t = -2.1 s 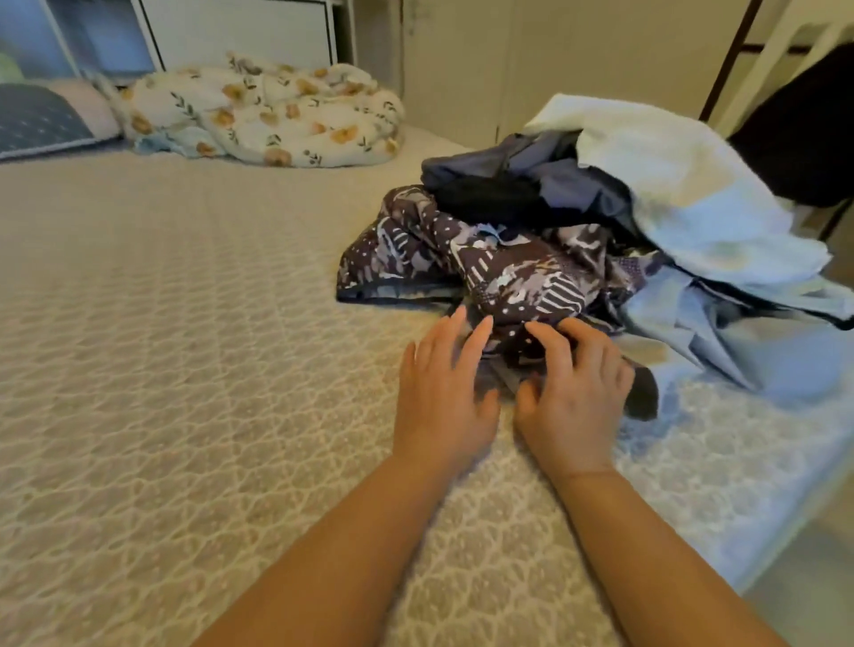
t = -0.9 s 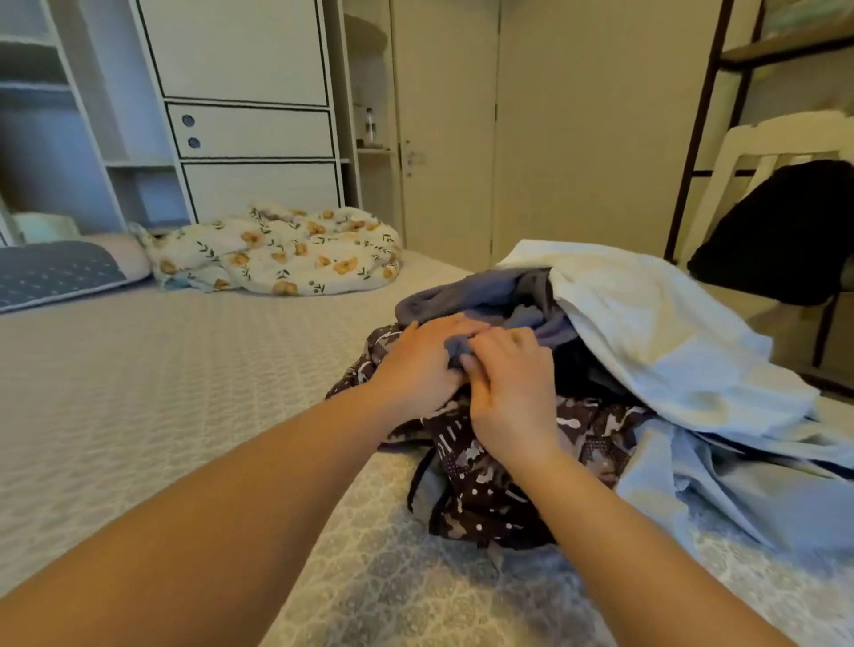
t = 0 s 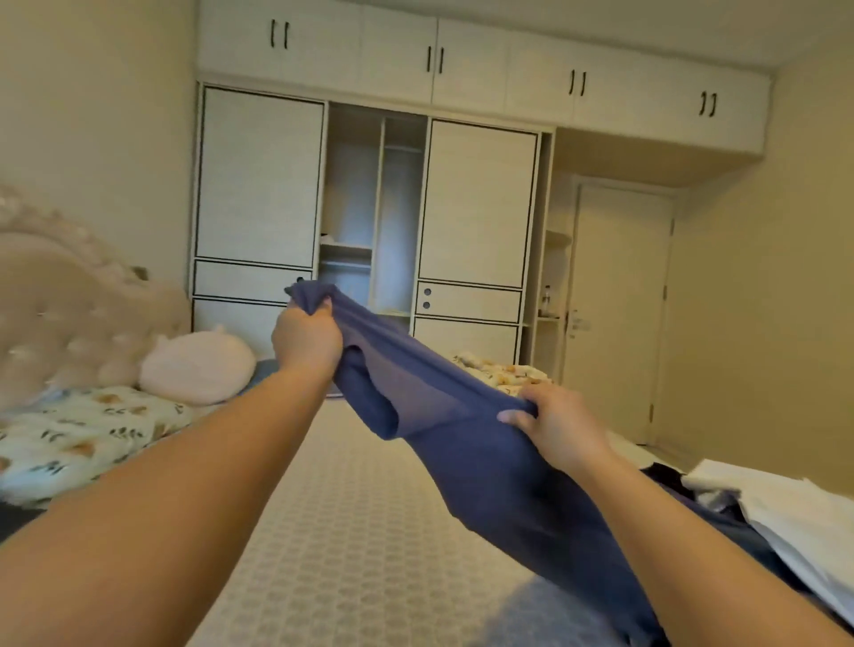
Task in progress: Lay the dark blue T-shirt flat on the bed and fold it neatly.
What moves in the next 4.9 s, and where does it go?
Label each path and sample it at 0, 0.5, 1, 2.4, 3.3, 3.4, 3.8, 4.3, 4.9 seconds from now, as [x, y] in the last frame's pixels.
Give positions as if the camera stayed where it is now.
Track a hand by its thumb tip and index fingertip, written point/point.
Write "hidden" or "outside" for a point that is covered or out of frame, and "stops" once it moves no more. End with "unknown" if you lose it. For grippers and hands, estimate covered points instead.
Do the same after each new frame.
dark blue-gray T-shirt with ONLINE HAPPY print: [500, 474] [355, 532] outside outside [348, 600] [346, 593] [320, 578] [283, 505] [282, 503]
left hand: [319, 296]/[316, 311] [322, 417]/[322, 368] outside [261, 611]/outside [234, 390]/[237, 371] [237, 380]/[250, 363] [360, 379]/[352, 388] [286, 260]/[308, 280] [232, 306]/[231, 323]
right hand: [500, 406]/[519, 423] [330, 360]/[329, 373] outside [410, 604]/[471, 579] [470, 396]/[470, 400] [451, 396]/[450, 401] [306, 337]/[320, 340] [342, 327]/[319, 317] [390, 329]/[394, 323]

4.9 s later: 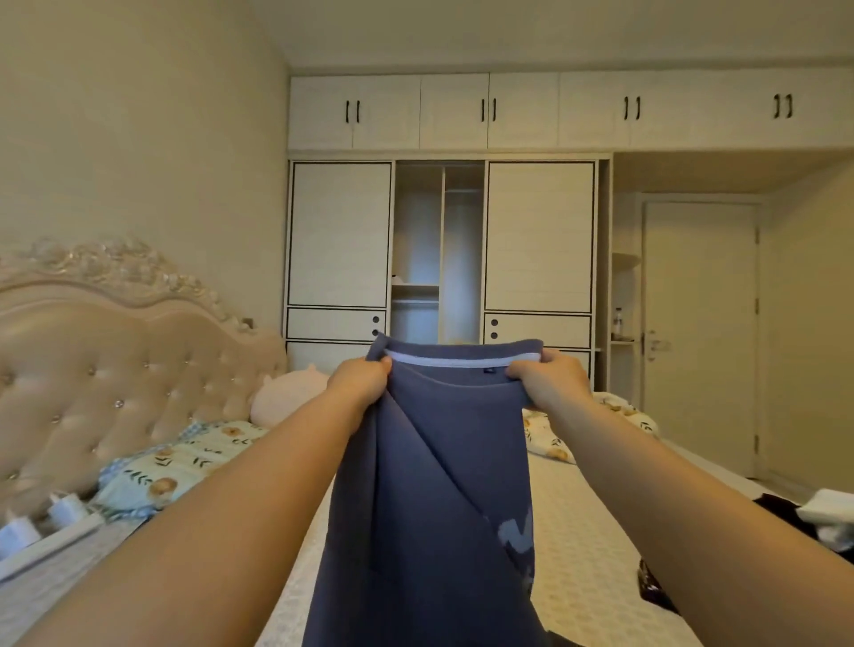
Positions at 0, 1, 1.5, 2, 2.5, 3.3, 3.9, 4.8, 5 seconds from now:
dark blue-gray T-shirt with ONLINE HAPPY print: [430, 507] [508, 361] [484, 373] [508, 418] [543, 420] [482, 409] [528, 325] [497, 331] [509, 265]
left hand: [382, 354]/[375, 366] [353, 178]/[361, 203] [356, 160]/[358, 192] [365, 209]/[368, 228] [415, 285]/[434, 309] [322, 229]/[325, 247] [386, 143]/[380, 170] [255, 167]/[276, 179] outside
right hand: [504, 366]/[508, 361] [650, 133]/[656, 116] [633, 190]/[618, 196] [588, 290]/[606, 330] [660, 304]/[663, 307] [679, 253]/[624, 299] [760, 159]/[747, 185] [756, 127]/[726, 136] outside

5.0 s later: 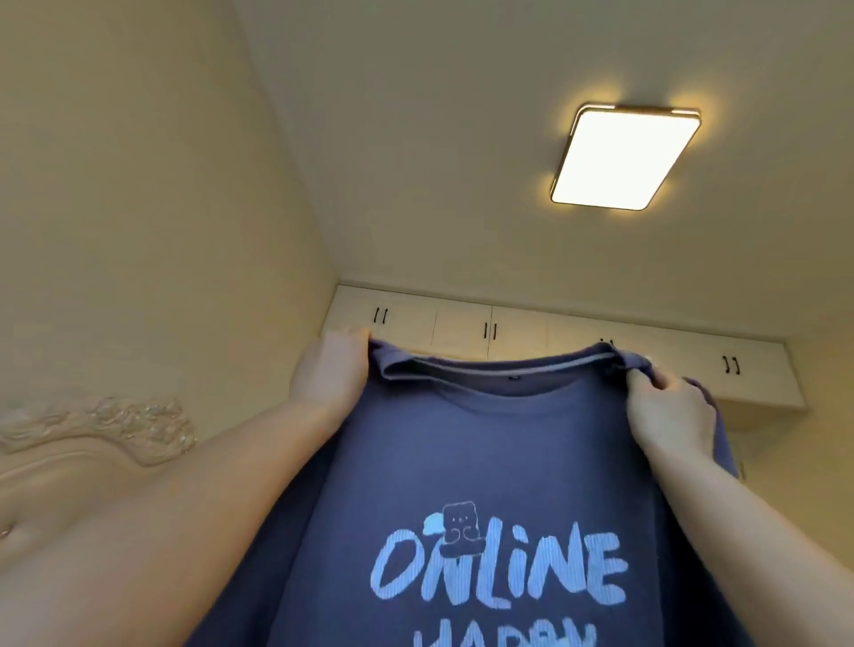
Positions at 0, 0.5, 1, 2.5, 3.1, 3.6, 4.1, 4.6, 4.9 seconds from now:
dark blue-gray T-shirt with ONLINE HAPPY print: [487, 534] outside outside outside outside outside outside outside outside
left hand: [351, 349]/[363, 344] [415, 486]/[365, 406] [398, 619]/[386, 548] outside outside outside outside outside outside
right hand: [639, 375]/[636, 363] [536, 496]/[599, 445] [482, 626]/[513, 573] outside outside outside outside outside outside

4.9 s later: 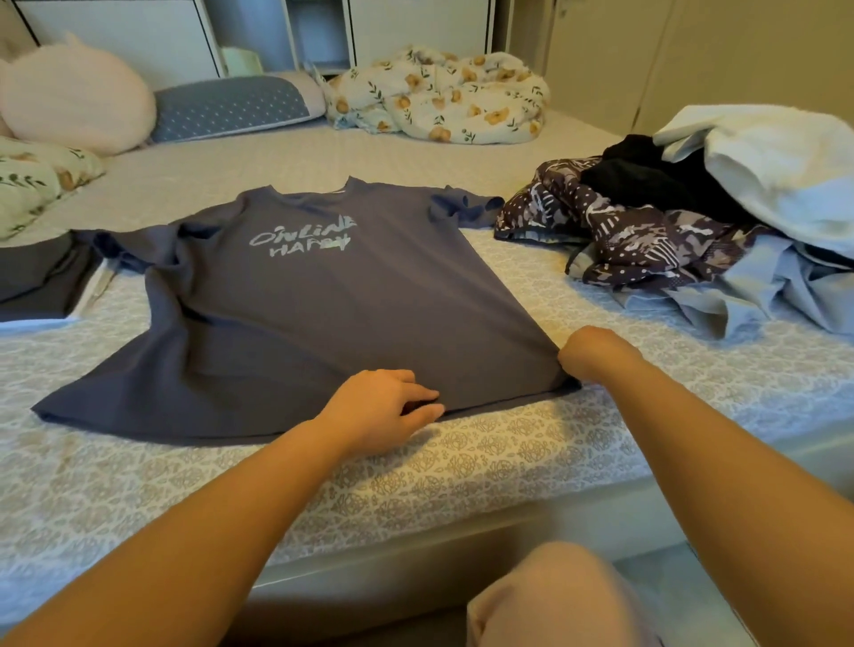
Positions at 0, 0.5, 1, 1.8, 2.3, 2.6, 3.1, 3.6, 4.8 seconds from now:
dark blue-gray T-shirt with ONLINE HAPPY print: [320, 313] [334, 309] [360, 315] [321, 311] [349, 335] [349, 335] [330, 306] [314, 307] [363, 279]
left hand: [440, 397]/[436, 395] [413, 402]/[413, 364] [72, 397]/[50, 413] outside [207, 342]/[190, 316] [232, 281]/[211, 264] [184, 238]/[170, 240] [159, 221]/[132, 240] [263, 223]/[273, 214]
right hand: [575, 358]/[579, 371] [521, 341]/[526, 308] [256, 425]/[277, 377] [218, 403]/[238, 375] [241, 338]/[264, 305] [247, 290]/[265, 266] [243, 251]/[256, 236] [234, 255]/[247, 237] [298, 227]/[304, 228]

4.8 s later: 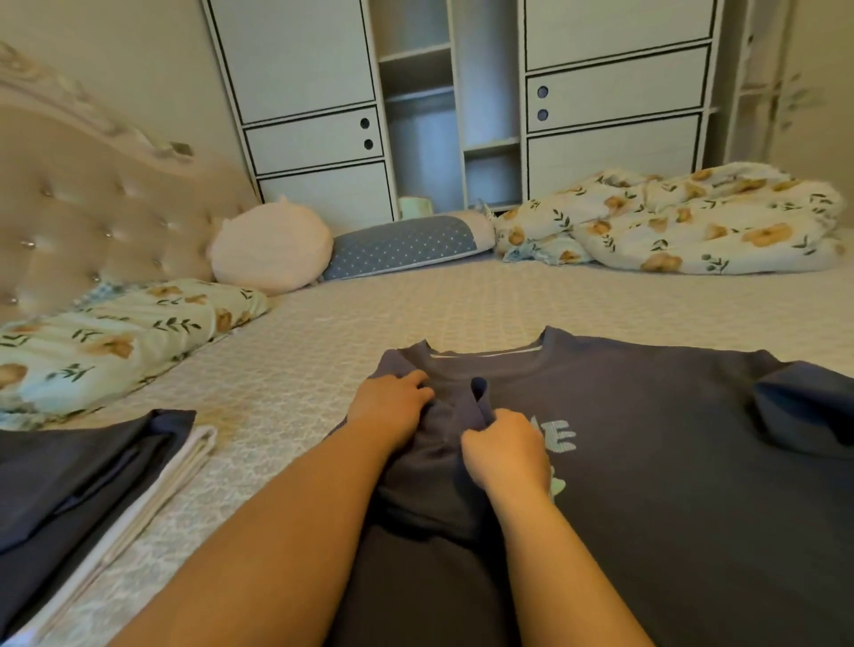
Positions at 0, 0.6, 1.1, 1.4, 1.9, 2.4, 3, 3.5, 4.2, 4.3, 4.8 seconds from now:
dark blue-gray T-shirt with ONLINE HAPPY print: [574, 514] [566, 523] [573, 521] [561, 518] [571, 525] [548, 522] [549, 530] [617, 532] hidden hidden hidden
left hand: [414, 401]/[430, 384] [430, 380]/[406, 367] [430, 388]/[417, 372] [437, 374]/[437, 359] [519, 425]/[520, 408] [409, 380]/[416, 390] [468, 399]/[475, 372] [433, 487]/[426, 454] unknown
right hand: [475, 425]/[482, 422] [563, 376]/[598, 364] [560, 412]/[572, 380] [566, 370]/[595, 398] [558, 417]/[579, 424] [521, 345]/[481, 337] [453, 469]/[494, 390] [505, 512]/[543, 462] unknown

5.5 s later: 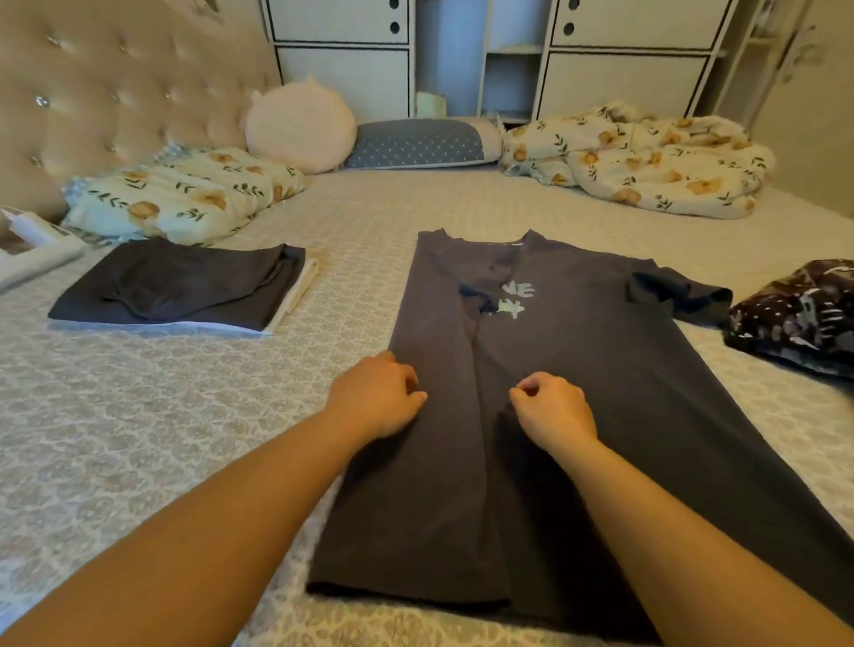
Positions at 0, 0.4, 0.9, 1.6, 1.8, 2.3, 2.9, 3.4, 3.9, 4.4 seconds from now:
dark blue-gray T-shirt with ONLINE HAPPY print: [547, 407] [519, 356] [510, 338] [537, 339] [551, 353] [568, 402] [581, 414] [572, 429] [568, 413] [523, 356]
left hand: [426, 384]/[415, 375] [442, 290]/[426, 285] [420, 259]/[411, 261] [450, 334]/[444, 313] [440, 372]/[433, 343] [429, 435]/[405, 397] [486, 497]/[453, 454] [729, 600]/[717, 540] [564, 389]/[549, 390] [645, 337]/[636, 300]
right hand: [511, 384]/[512, 386] [500, 290]/[499, 300] [489, 267]/[487, 269] [477, 324]/[484, 352] [454, 372]/[463, 392] [470, 433]/[495, 428] [606, 547]/[601, 509] [837, 564]/[831, 576] [650, 465]/[652, 502] [691, 319]/[697, 311]

